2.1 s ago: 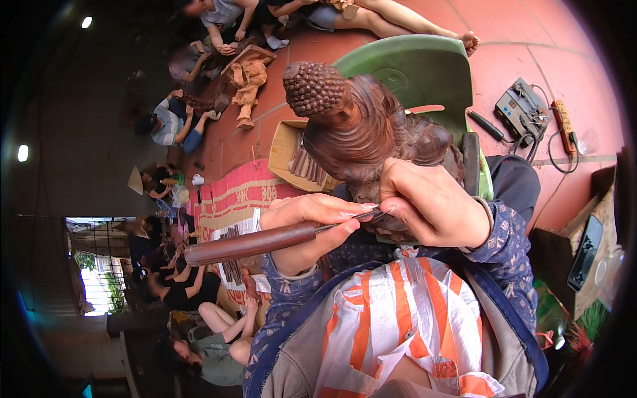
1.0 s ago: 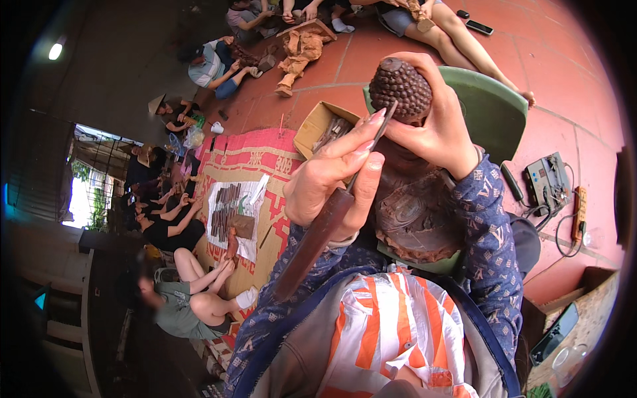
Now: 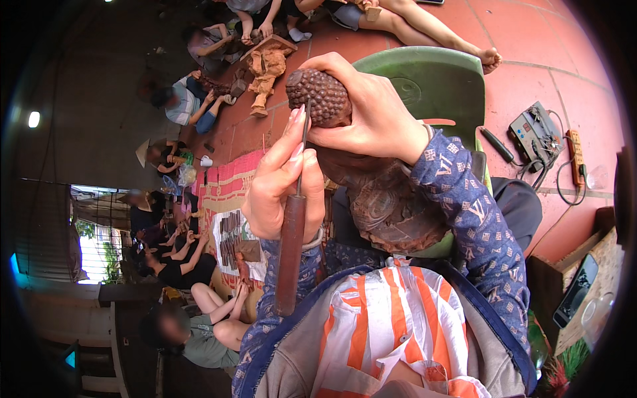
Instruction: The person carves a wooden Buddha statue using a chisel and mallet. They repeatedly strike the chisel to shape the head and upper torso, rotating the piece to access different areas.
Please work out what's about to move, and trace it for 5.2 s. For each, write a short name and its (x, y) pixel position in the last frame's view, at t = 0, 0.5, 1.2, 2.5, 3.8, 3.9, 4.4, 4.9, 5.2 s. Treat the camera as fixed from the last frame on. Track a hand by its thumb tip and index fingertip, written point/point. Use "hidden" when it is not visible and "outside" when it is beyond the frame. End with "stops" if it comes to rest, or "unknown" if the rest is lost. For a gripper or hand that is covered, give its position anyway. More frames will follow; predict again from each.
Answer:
wooden-handled carving chisel: (295, 209) (299, 216) (291, 213) (268, 197) (300, 213) (303, 216) (280, 217) (269, 216) (254, 214)
left hand: (308, 153)/(297, 158) (307, 151)/(299, 157) (313, 153)/(296, 156) (292, 148)/(271, 155) (310, 149)/(296, 159) (312, 148)/(298, 158) (301, 162)/(284, 169) (295, 146)/(281, 154) (291, 138)/(280, 149)

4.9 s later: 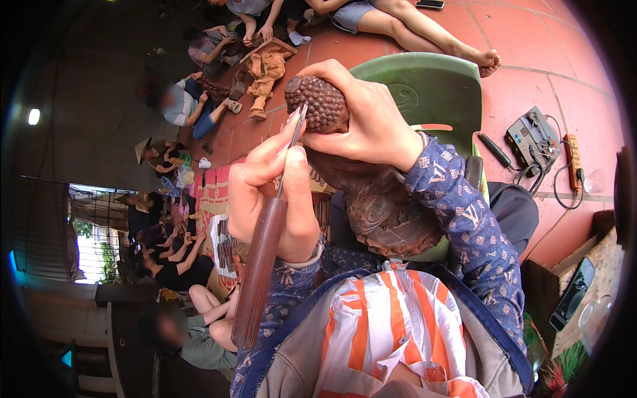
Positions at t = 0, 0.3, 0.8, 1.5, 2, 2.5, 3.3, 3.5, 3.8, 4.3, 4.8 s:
wooden-handled carving chisel: (271, 219) (256, 217) (248, 210) (232, 204) (207, 201) (226, 209) (291, 218) (269, 211) (235, 226) (438, 240) (461, 178)
dark wooden Buddha statue: (370, 181) (372, 181) (372, 179) (372, 179) (373, 180) (373, 179) (374, 179) (373, 178) (373, 175) (360, 163) (360, 163)
left hand: (297, 151)/(283, 159) (293, 143)/(282, 154) (287, 140)/(272, 148) (282, 139)/(270, 148) (280, 127)/(271, 137) (273, 140)/(255, 149) (311, 148)/(299, 156) (312, 155)/(295, 159) (276, 192)/(261, 187) (364, 242)/(360, 226) (346, 155)/(312, 118)
right hand: (306, 133)/(304, 79) (304, 132)/(304, 77) (308, 131)/(308, 77) (307, 133)/(306, 78) (307, 134)/(305, 79) (309, 133)/(308, 79) (311, 132)/(309, 75) (312, 130)/(310, 74) (318, 135)/(319, 72) (379, 265)/(391, 231) (385, 165)/(411, 158)

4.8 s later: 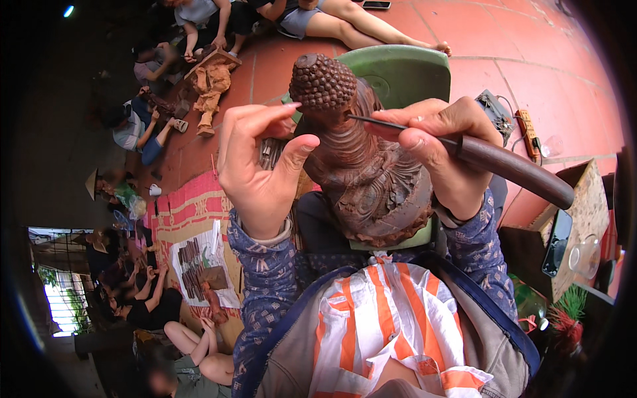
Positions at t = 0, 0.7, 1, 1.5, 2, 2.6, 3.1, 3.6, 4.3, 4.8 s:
wooden-handled carving chisel: (470, 148) (461, 137) (464, 142) (454, 150) (445, 116) (446, 152) (454, 114) (457, 149) (494, 86) (441, 186)
left hand: (335, 145)/(296, 107) (363, 110)/(311, 54) (363, 109)/(311, 55) (368, 111)/(308, 57) stops
right hand: (391, 147)/(415, 136) (374, 106)/(392, 96) (370, 109)/(395, 102) (363, 115)/(391, 111) (372, 103)/(398, 104) (363, 117)/(387, 113) (388, 102)/(402, 103) (364, 112)/(390, 107) (369, 88)/(400, 84) (353, 124)/(385, 113)

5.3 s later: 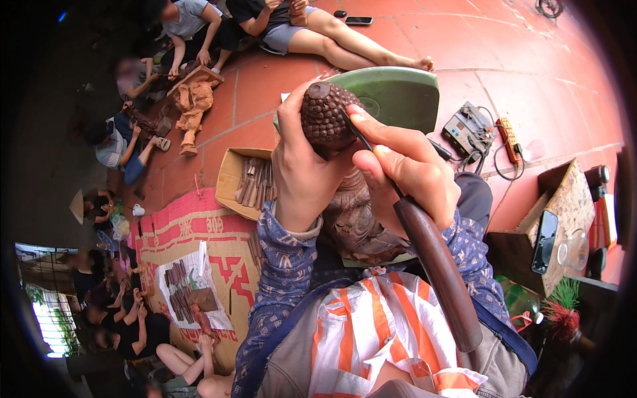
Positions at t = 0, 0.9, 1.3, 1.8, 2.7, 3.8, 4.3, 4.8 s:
wooden-handled carving chisel: (416, 221) (413, 224) (413, 225) (456, 181) (432, 183) (454, 165) (453, 171) (417, 219)
dark wooden Buddha statue: (348, 184) (346, 188) (347, 192) (359, 183) (355, 178) (366, 173) (361, 177) (352, 191)
right hand: (339, 165)/(369, 150) (340, 156)/(368, 149) (343, 139)/(372, 142) (383, 162)/(398, 152) (359, 151)/(381, 150) (379, 141)/(408, 127) (365, 147)/(395, 145) (352, 161)/(369, 144)

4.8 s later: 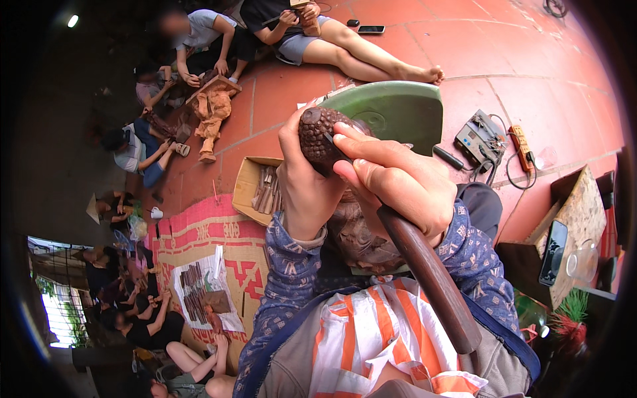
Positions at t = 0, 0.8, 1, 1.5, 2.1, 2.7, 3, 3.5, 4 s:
wooden-handled carving chisel: (402, 233) (445, 148) (461, 102) (368, 57) (328, 57) (336, 56) (352, 47) (369, 51) (370, 55)
dark wooden Buddha statue: (350, 204) (360, 183) (360, 183) (370, 192) stops
left hand: (365, 154)/(303, 106) (359, 213)/(353, 204) (339, 197)/(325, 192) (349, 162)/(281, 135) (350, 163)/(285, 133) stops
right hand: (343, 178)/(357, 163) (372, 207)/(379, 193) (385, 157)/(383, 146) (341, 87)/(333, 60) (347, 81)/(335, 77) (352, 104)/(340, 81) (338, 96)/(332, 72) (338, 88)/(340, 60) (333, 101)/(339, 81)

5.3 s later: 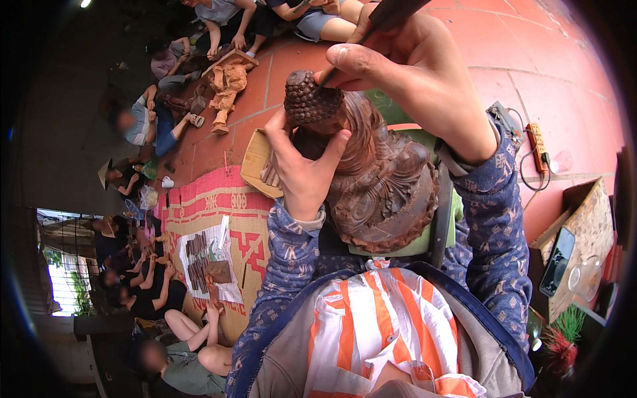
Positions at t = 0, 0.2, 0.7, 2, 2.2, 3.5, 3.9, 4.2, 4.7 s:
wooden-handled carving chisel: (386, 17) (395, 20) (401, 14) (450, 32) (457, 111) (438, 130) (430, 121) (427, 131) (414, 112)
dark wooden Buddha statue: (366, 162) (366, 162) (365, 163) (364, 167) (362, 167) (351, 164) (358, 161) stops
left hand: (350, 132)/(291, 103) (351, 132)/(291, 103) (351, 133)/(293, 103) (352, 132)/(299, 101) (356, 131)/(301, 100) (280, 141)/(256, 108) (371, 110)/(293, 48) (370, 107)/(316, 61) (365, 95)/(317, 66)
right hand: (338, 52)/(352, 31) (338, 59)/(354, 41) (344, 60)/(345, 52) (364, 87)/(370, 74) (373, 109)/(386, 102) (463, 136)/(415, 137) (429, 120)/(406, 123) (415, 131)/(402, 134) (420, 106)/(404, 118)

